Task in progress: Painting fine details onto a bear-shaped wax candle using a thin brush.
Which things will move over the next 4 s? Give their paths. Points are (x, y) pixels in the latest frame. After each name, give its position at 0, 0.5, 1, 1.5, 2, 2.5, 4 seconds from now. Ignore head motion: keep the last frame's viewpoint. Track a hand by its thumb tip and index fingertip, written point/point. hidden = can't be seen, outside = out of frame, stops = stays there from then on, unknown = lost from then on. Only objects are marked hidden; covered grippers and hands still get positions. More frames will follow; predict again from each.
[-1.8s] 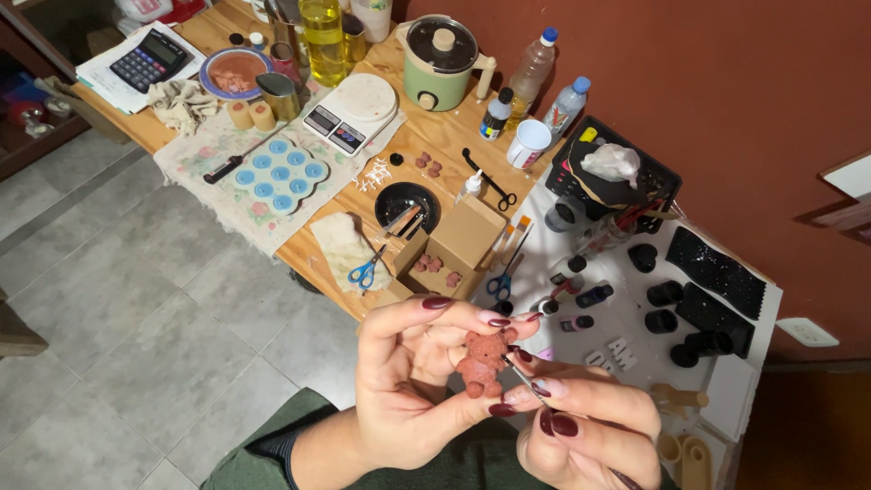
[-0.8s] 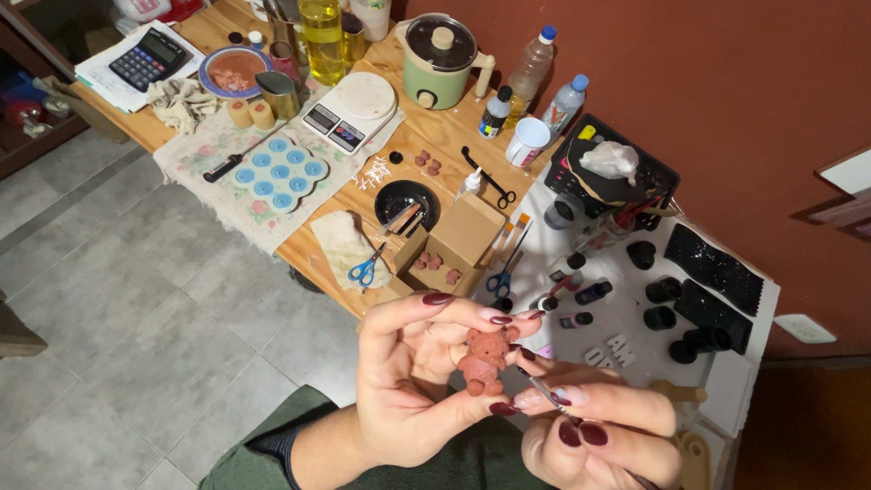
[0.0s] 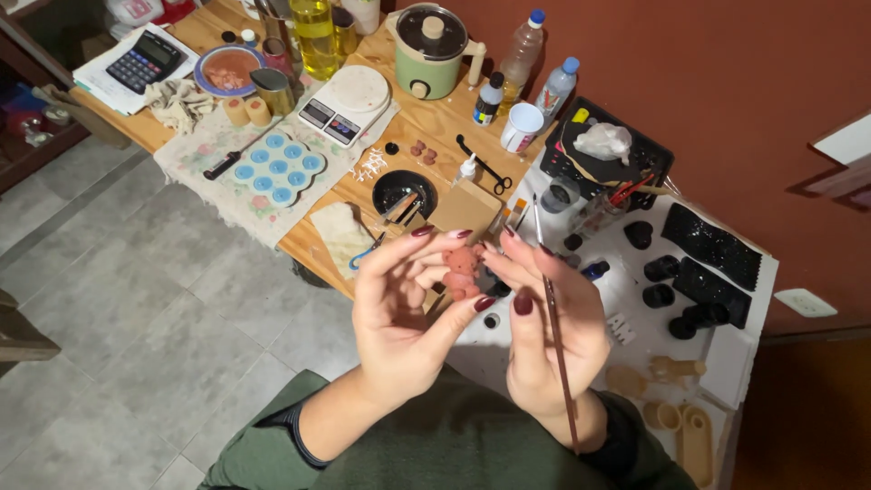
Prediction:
reddish bear-shaped wax candle: (461, 271) (468, 302) (464, 316) (463, 321) stops
thin brown-handled paintbrush: (557, 333) (666, 365) (575, 419) stops
left hand: (482, 307)/(423, 234) (488, 332)/(414, 261) (488, 342)/(411, 292) (490, 347)/(408, 294) (491, 348)/(410, 296) stops
right hand: (525, 298)/(540, 249) (584, 333)/(594, 316) (526, 390)/(559, 388) (519, 389)/(554, 393) stops

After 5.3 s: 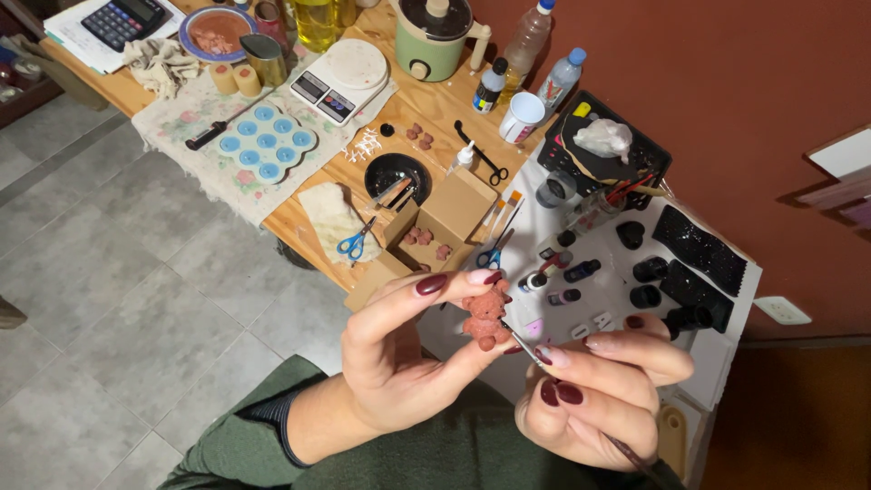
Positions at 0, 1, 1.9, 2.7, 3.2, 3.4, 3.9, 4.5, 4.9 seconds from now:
thin brown-handled paintbrush: (592, 421) (592, 419) (649, 410) (654, 414) (617, 415) (615, 415) (612, 414) stops
left hand: (505, 342)/(429, 287) (504, 341)/(429, 287) (498, 363)/(420, 266) (500, 366)/(422, 268) (496, 365)/(421, 281) stops
right hand: (545, 389)/(573, 394) (545, 386)/(573, 391) (609, 379)/(635, 369) (587, 374)/(619, 364) (552, 375)/(591, 367) (549, 374)/(589, 365) stops

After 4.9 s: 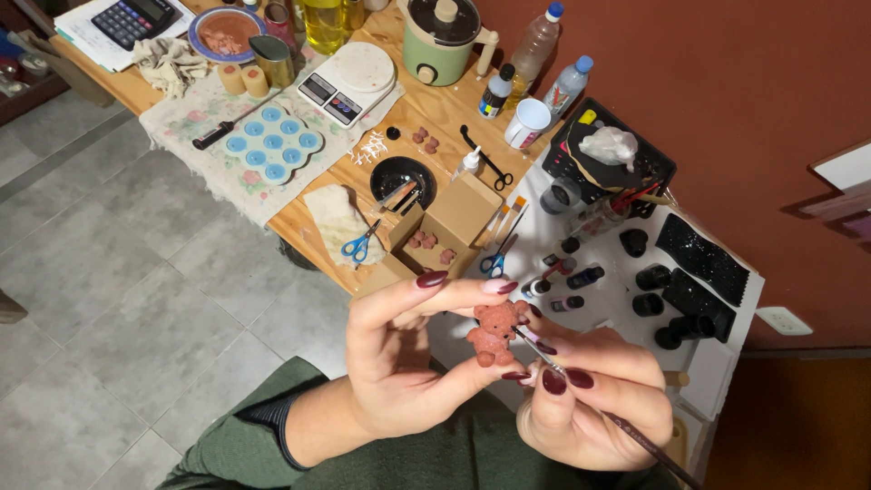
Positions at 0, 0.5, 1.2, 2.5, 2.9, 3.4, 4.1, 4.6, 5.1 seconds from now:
reddish bear-shaped wax candle: (495, 333) (497, 334) (498, 329) (496, 332) (496, 332) (498, 333) (496, 323) (469, 239) (480, 256)
thin brown-handled paintbrush: (614, 419) (615, 419) (633, 424) (612, 425) (612, 424) (613, 424) (643, 421) (719, 366) (642, 362)
left hand: (502, 372)/(429, 286) (505, 371)/(429, 284) (505, 370)/(431, 274) (506, 369)/(432, 281) (506, 370)/(431, 281) (505, 370)/(434, 281) (503, 367)/(431, 261) (482, 274)/(424, 199) (498, 283)/(438, 218)
right hand: (549, 378)/(588, 371) (551, 379)/(590, 371) (571, 383)/(606, 375) (546, 380)/(585, 374) (546, 380)/(584, 374) (547, 381)/(587, 374) (575, 376)/(609, 371) (657, 305)/(677, 313) (564, 304)/(579, 304)

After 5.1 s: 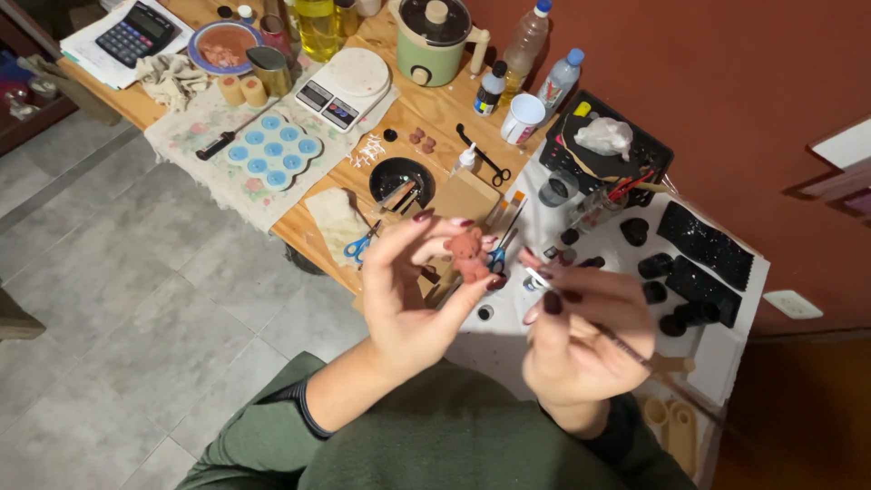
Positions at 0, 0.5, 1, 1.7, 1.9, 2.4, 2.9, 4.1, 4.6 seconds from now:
reddish bear-shaped wax candle: (468, 255) (479, 302) (480, 327) stops
thin brown-handled paintbrush: (630, 354) (596, 405) (592, 421) (588, 417) stops
left hand: (488, 281)/(424, 219) (500, 323)/(419, 288) (508, 348)/(421, 331) (506, 345)/(424, 327) (506, 345)/(423, 328) (508, 342)/(427, 325) stops
right hand: (551, 298)/(566, 298) (530, 366)/(563, 354) (529, 386)/(566, 372) stops

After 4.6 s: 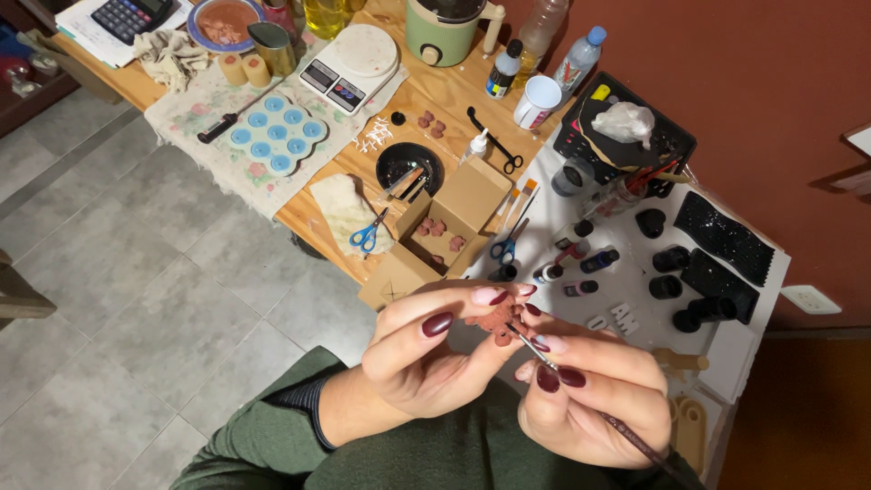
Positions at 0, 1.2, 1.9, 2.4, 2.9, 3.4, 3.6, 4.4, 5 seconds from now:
reddish bear-shaped wax candle: (495, 318) (502, 310) (481, 281) (411, 162) (439, 107) (433, 104) (432, 108) (443, 126) (427, 131)
thin brown-handled paintbrush: (606, 418) (688, 429) (763, 425) (683, 364) (611, 371) (605, 359) (598, 367) (578, 383) (607, 376)
left hand: (520, 340)/(438, 320) (524, 339)/(419, 289) (501, 315)/(412, 253) (420, 183)/(391, 125) (439, 128)/(431, 67) (432, 117)/(434, 70) (429, 122)/(438, 84) (442, 128)/(448, 103) (361, 126)/(353, 146)
right hand: (541, 385)/(578, 368) (626, 342)/(631, 370) (709, 362)/(736, 367) (651, 313)/(668, 325) (594, 337)/(598, 339) (585, 330)/(590, 336) (581, 343)/(583, 357) (560, 361)/(566, 367) (586, 345)/(593, 354)

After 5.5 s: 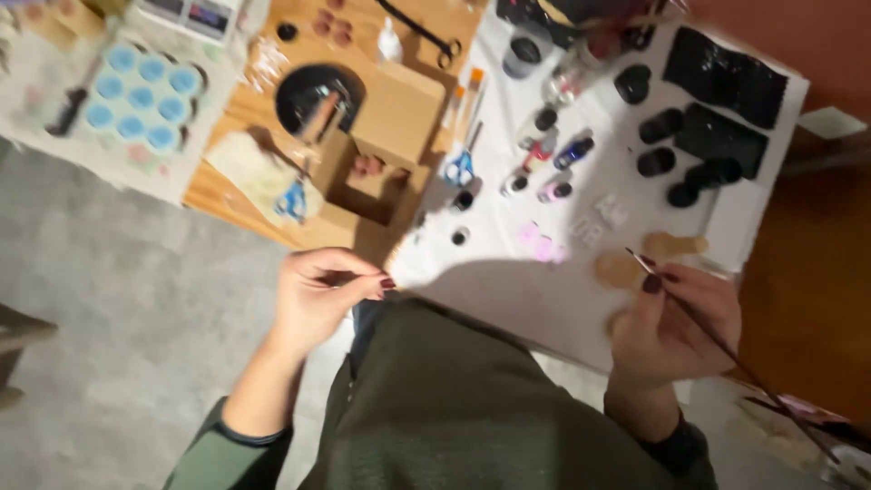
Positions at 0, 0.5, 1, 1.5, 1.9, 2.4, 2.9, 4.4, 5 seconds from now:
thin brown-handled paintbrush: (721, 348) (729, 332) (670, 303) (616, 331) (624, 367) (633, 333) (416, 276) outside outside
reddish bear-shaped wax candle: hidden hidden hidden hidden hidden (368, 172) (321, 283) (111, 480) outside
left hand: (373, 272)/(375, 274) (315, 375)/(458, 294) (293, 250)/(305, 267) (373, 214)/(375, 202) (378, 205)/(380, 195) (358, 178)/(367, 163) (300, 302)/(338, 272) (201, 449)/outside (186, 475)/outside
right hand: (655, 274)/(673, 279) (676, 289)/(694, 295) (621, 263)/(640, 266) (581, 272)/(590, 280) (588, 305)/(597, 310) (584, 271)/(595, 265) (337, 280)/(324, 199) outside/(249, 488) outside

